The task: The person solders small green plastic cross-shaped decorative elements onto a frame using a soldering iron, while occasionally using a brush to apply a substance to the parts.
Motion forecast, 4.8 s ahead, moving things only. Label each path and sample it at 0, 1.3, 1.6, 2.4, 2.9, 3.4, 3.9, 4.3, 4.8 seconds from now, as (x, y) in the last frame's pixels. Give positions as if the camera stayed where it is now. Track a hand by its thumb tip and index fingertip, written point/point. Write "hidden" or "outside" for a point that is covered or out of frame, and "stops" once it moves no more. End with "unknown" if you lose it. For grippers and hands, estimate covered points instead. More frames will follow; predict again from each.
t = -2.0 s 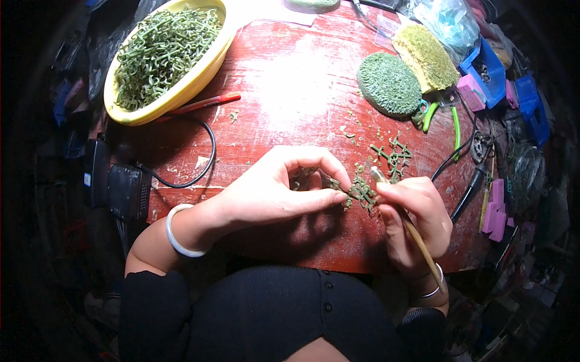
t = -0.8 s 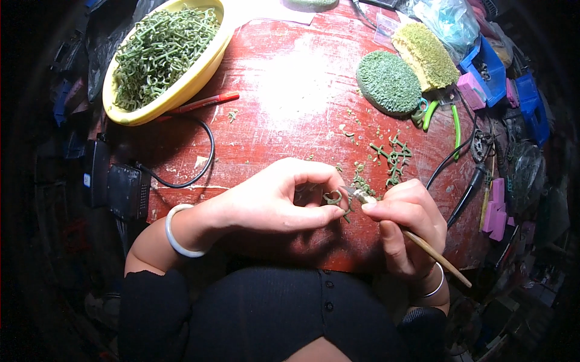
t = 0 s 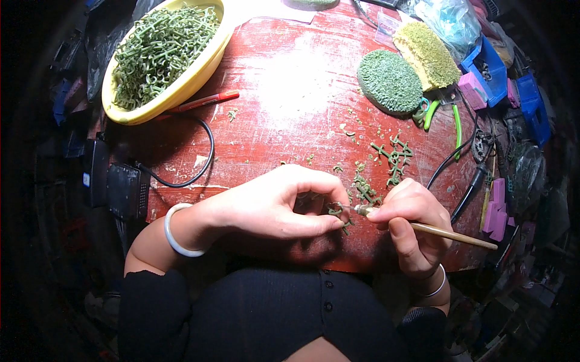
wooden-handled craft knife: (422, 227) (390, 220) (391, 221) (387, 225) (420, 242) (414, 242) (412, 244) (416, 244) (388, 226)
small green cross-shaped piece: (340, 214) (353, 188) (352, 188) (349, 195) (349, 186) (349, 186) (349, 185) (350, 186) (351, 198)
handful of small green pieces: (308, 201) (305, 185) (303, 180) (300, 181) (298, 171) (298, 171) (299, 171) (299, 171) (297, 179)
left hand: (334, 228)/(343, 217) (341, 216)/(354, 185) (339, 211)/(354, 176) (339, 207)/(349, 192) (339, 193)/(344, 180) (339, 194)/(344, 181) (340, 193)/(345, 181) (339, 196)/(343, 182) (337, 202)/(344, 191)
right hand: (386, 216)/(376, 212) (367, 202)/(376, 191) (368, 199)/(376, 191) (364, 202)/(373, 195) (389, 239)/(383, 201) (378, 239)/(376, 203) (375, 239)/(377, 204) (379, 237)/(381, 202) (360, 207)/(368, 195)

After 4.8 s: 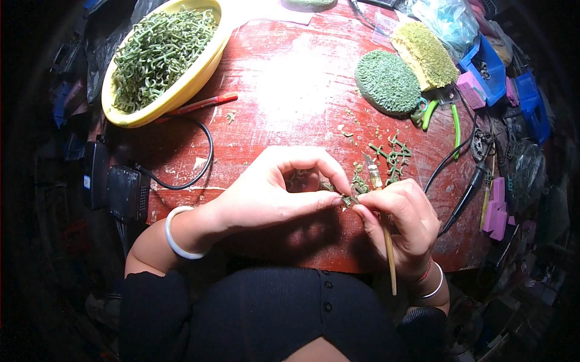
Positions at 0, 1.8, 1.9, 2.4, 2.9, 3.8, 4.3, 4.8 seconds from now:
wooden-handled craft knife: (386, 226) hidden (484, 184) (435, 182) (450, 181) (452, 179) (451, 179) (459, 201)
black soldering iron: (477, 177) (478, 169) (492, 176) (458, 142) (436, 139) (433, 138) (432, 139) (436, 170)
small green cross-shaped piece: (349, 199) (311, 175) (310, 169) (293, 160) (331, 168) (334, 170) (335, 171) (332, 167)
handful of small green pieces: (295, 180) hidden hidden hidden (287, 162) (288, 164) (289, 165) (285, 162)
left hand: (335, 203)/(342, 192) (307, 185)/(312, 168) (302, 177)/(307, 160) (294, 166)/(297, 151) (323, 181)/(326, 164) unknown
right hand: (358, 208)/(366, 196) (461, 165)/(466, 178) (472, 164)/(478, 176) (431, 148)/(447, 145) (435, 155)/(445, 149) (435, 154)/(446, 147) (434, 155)/(446, 148) (426, 180)/(446, 163)

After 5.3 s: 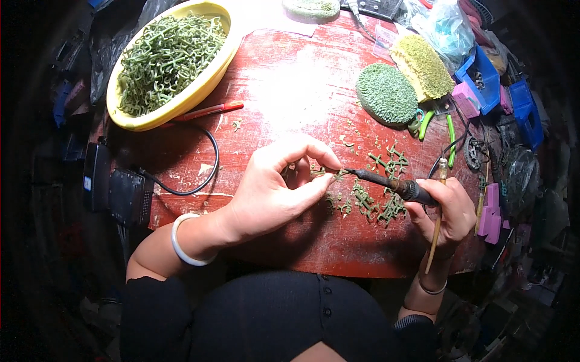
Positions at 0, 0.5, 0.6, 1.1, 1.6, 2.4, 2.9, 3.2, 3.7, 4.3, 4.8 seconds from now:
wooden-handled craft knife: (440, 210) (439, 209) (438, 209) (441, 210) (440, 210) (440, 211) (441, 211) (440, 211) (451, 211) (485, 191) (486, 193)
black soldering iron: (403, 188) (401, 188) (401, 188) (403, 188) (402, 189) (402, 189) (403, 189) (402, 189) (422, 184) (488, 172) (472, 180)
small green cross-shaped piece: (338, 174) (337, 174) (337, 174) (338, 173) (338, 173) (338, 173) (338, 173) (338, 173) (336, 173) (319, 166) (327, 167)
right hand: (400, 201)/(422, 181) (398, 201)/(421, 182) (398, 201)/(421, 182) (400, 201)/(424, 182) (399, 202)/(423, 182) (400, 201)/(423, 184) (399, 203)/(424, 184) (399, 203)/(423, 184) (413, 196)/(437, 178) (480, 174)/(483, 181) (483, 165)/(483, 172)

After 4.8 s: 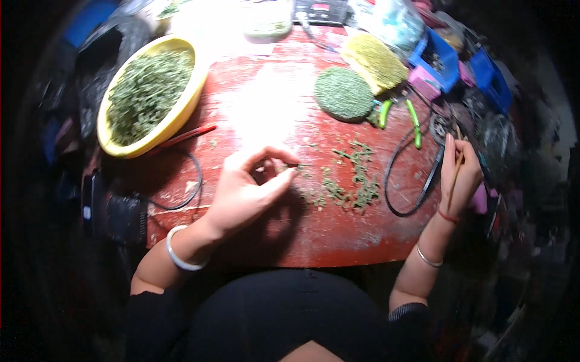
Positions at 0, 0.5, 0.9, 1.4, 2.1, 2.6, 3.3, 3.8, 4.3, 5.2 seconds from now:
wooden-handled craft knife: (459, 163) (353, 190) (353, 196) (351, 199) (362, 191) (365, 192) (363, 196) stops
small green cross-shaped piece: (295, 167) (310, 172) (313, 180) (310, 181) (314, 171) (317, 175) (314, 179) (315, 181) (314, 181) hidden
handful of small green pieces: hidden (263, 174) (266, 178) (269, 181) (263, 170) (261, 175) (265, 180) (266, 181) (266, 181) (268, 190)
left hand: (293, 172)/(295, 163) (296, 181)/(299, 166) (300, 190)/(303, 176) (302, 191)/(306, 175) (301, 184)/(299, 147) (303, 184)/(305, 161) (306, 191)/(309, 174) (306, 191)/(306, 177) (306, 192)/(307, 175) (292, 163)/(294, 182)
right hand: (449, 137)/(451, 145) (328, 179)/(331, 163) (329, 184)/(329, 170) (328, 186)/(329, 174) (333, 180)/(338, 175) (333, 181)/(337, 177) (330, 186)/(334, 180) (329, 187)/(332, 182) (330, 188)/(334, 182) (338, 184)/(342, 178)

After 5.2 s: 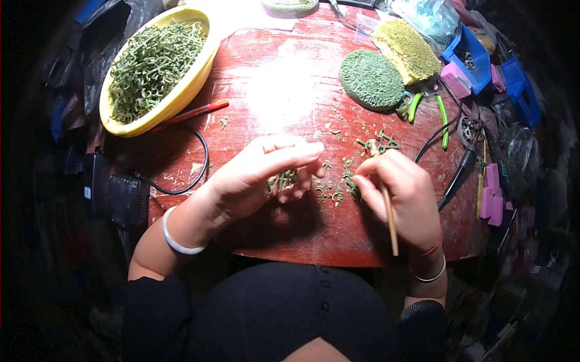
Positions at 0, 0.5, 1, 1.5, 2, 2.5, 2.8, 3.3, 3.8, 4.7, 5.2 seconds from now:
wooden-handled craft knife: (386, 195) (386, 195) (385, 194) (387, 197) (408, 187) (408, 190) (406, 195) (404, 200) (408, 197) (407, 203) (421, 187)
handful of small green pieces: (284, 179) (275, 167) (108, 75) hidden hidden hidden hidden hidden hidden hidden hidden
small green cross-shaped piece: hidden hidden hidden hidden (361, 173) (333, 154) (332, 151) (332, 147) (331, 146) (330, 154) (331, 154)
left hand: (314, 152)/(315, 172) (299, 137)/(301, 146) (75, 62)/(99, 44) (74, 44)/(99, 21) (348, 172)/(357, 152) (335, 169)/(339, 153) (330, 159)/(336, 144) (325, 151)/(333, 142) (324, 151)/(332, 142) (332, 168)/(338, 150) (332, 170)/(338, 153)
right hand: (362, 178)/(367, 173) (360, 182)/(368, 177) (361, 179)/(369, 176) (362, 181)/(371, 179) (367, 178)/(376, 170) (401, 169)/(386, 144) (373, 176)/(368, 154) (370, 170)/(369, 151) (372, 168)/(372, 148) (369, 180)/(366, 160) (379, 178)/(374, 163)

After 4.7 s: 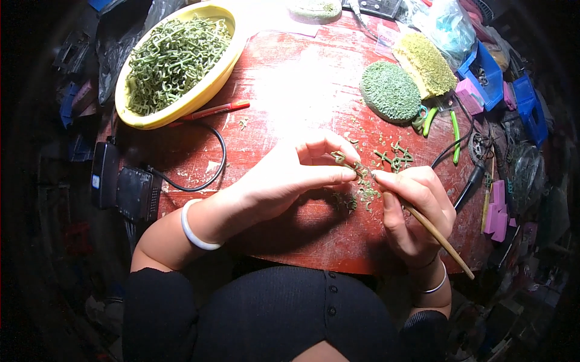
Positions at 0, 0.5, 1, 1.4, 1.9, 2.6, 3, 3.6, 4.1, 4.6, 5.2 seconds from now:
wooden-handled craft knife: (418, 215) (432, 201) (430, 201) (433, 198) (436, 199) (439, 204) (438, 199) (432, 207) (419, 207) (363, 167) (311, 176)
small green cross-shaped piece: (347, 163) (347, 163) (355, 171) (356, 172) (355, 173) (354, 170) (354, 172) (362, 177) (345, 188) (312, 234) (291, 213)
left hand: (347, 177)/(354, 159) (348, 179)/(354, 163) (349, 187)/(358, 171) (350, 189)/(362, 168) (349, 189)/(362, 168) (351, 190)/(363, 169) (348, 191)/(363, 169) (349, 194)/(363, 177) (333, 191)/(345, 173) (297, 236)/(317, 228) (294, 220)/(299, 198)
right hand: (383, 190)/(383, 171) (393, 189)/(389, 175) (397, 184)/(393, 169) (398, 181)/(395, 168) (402, 181)/(397, 170) (401, 182)/(396, 172) (401, 181)/(397, 169) (392, 189)/(387, 179) (386, 187)/(392, 175) (360, 171)/(377, 155) (321, 176)/(333, 167)

